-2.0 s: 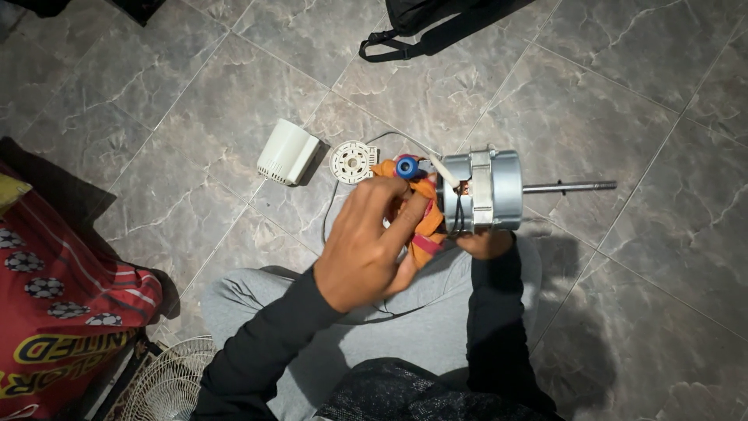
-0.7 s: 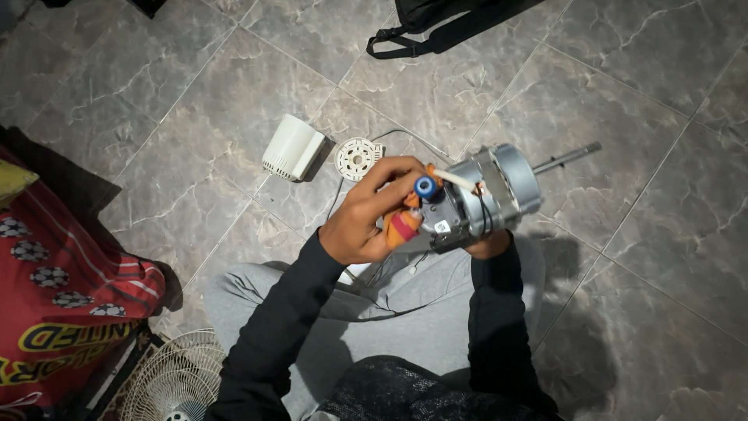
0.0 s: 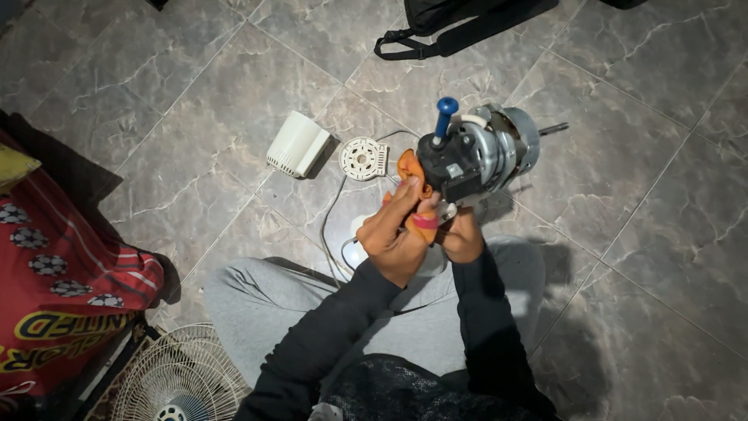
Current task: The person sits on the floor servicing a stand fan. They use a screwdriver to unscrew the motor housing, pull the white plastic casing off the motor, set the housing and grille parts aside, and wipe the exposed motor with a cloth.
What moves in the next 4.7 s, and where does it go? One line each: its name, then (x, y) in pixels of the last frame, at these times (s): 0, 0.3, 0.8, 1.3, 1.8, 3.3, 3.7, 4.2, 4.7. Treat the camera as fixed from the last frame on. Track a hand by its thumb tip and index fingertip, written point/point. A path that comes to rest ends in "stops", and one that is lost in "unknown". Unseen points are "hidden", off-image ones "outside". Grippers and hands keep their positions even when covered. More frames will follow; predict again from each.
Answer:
fan motor on white stand: (485, 152) (484, 143) (477, 145) (478, 139) (471, 141) (470, 169) (450, 161) (488, 150) (433, 175)
orange cloth with red stripe: (416, 199) (418, 196) (404, 194) (405, 200) (413, 215) (399, 243) (406, 244) (412, 236) (407, 246)
left hand: (426, 197)/(413, 177) (424, 187)/(415, 179) (419, 178)/(403, 177) (416, 183)/(409, 185) (427, 217)/(420, 197) (417, 233)/(395, 224) (410, 231)/(412, 221) (429, 231)/(421, 211) (419, 229)/(418, 221)
right hand: (426, 227)/(431, 184) (427, 230)/(437, 179) (420, 236)/(428, 191) (420, 231)/(426, 206) (425, 235)/(429, 208) (426, 259)/(430, 235) (432, 258)/(432, 241) (445, 256)/(442, 232) (430, 261)/(429, 239)

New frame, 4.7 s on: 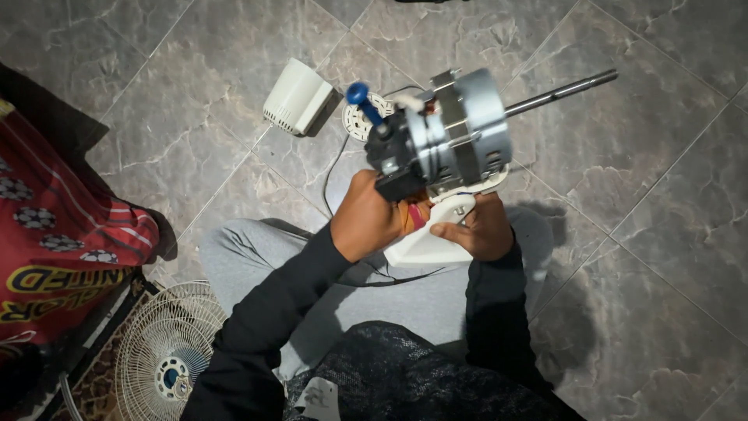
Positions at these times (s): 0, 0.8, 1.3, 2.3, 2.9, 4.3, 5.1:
fan motor on white stand: (444, 138) (432, 133) (399, 153) (384, 160) (394, 162) (408, 125) (494, 98)
orange cloth with red stripe: (413, 215) (416, 221) (412, 233) (401, 232) (426, 245) (381, 224) (380, 230)
left hand: (427, 197)/(426, 189) (429, 215)/(413, 189) (420, 208)/(416, 200) (401, 210)/(391, 207) (446, 218)/(440, 205) (397, 193)/(399, 199) (389, 229)/(391, 221)
right hand: (434, 230)/(434, 207) (429, 223)/(433, 181) (419, 225)/(421, 187) (413, 222)/(414, 195) (427, 208)/(426, 187) (411, 224)/(412, 192) (449, 217)/(439, 177)

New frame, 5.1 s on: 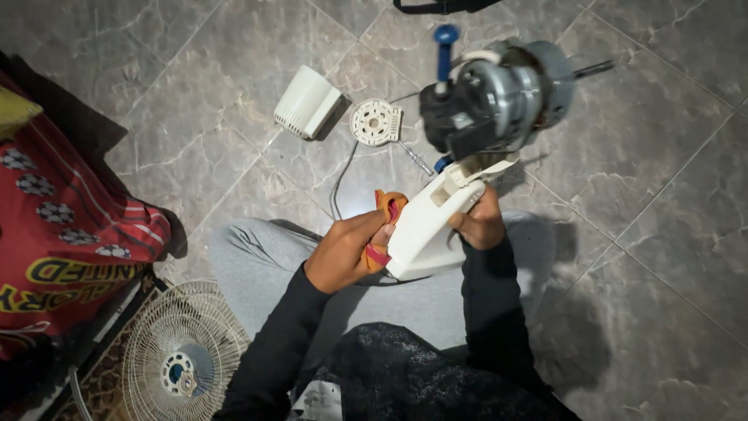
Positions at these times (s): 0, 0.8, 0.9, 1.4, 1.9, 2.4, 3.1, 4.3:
fan motor on white stand: (497, 103) (641, 39) (645, 32) (590, 78) (563, 120) (557, 122) (556, 122) (479, 137)
orange cloth with red stripe: (383, 228) (389, 196) (408, 199) (336, 196) (364, 206) (358, 231) (395, 240) (358, 220)
left hand: (392, 227)/(394, 220) (390, 207)/(386, 186) (413, 223)/(413, 192) (337, 187)/(330, 163) (412, 230)/(376, 127) (380, 200)/(374, 138) (416, 183)/(410, 149) (387, 176)/(384, 160)
right hand: (452, 219)/(443, 180) (557, 166)/(539, 122) (561, 166)/(546, 119) (493, 226)/(461, 187) (466, 213)/(474, 179) (489, 250)/(456, 210) (524, 246)/(486, 195) (469, 250)/(435, 212)

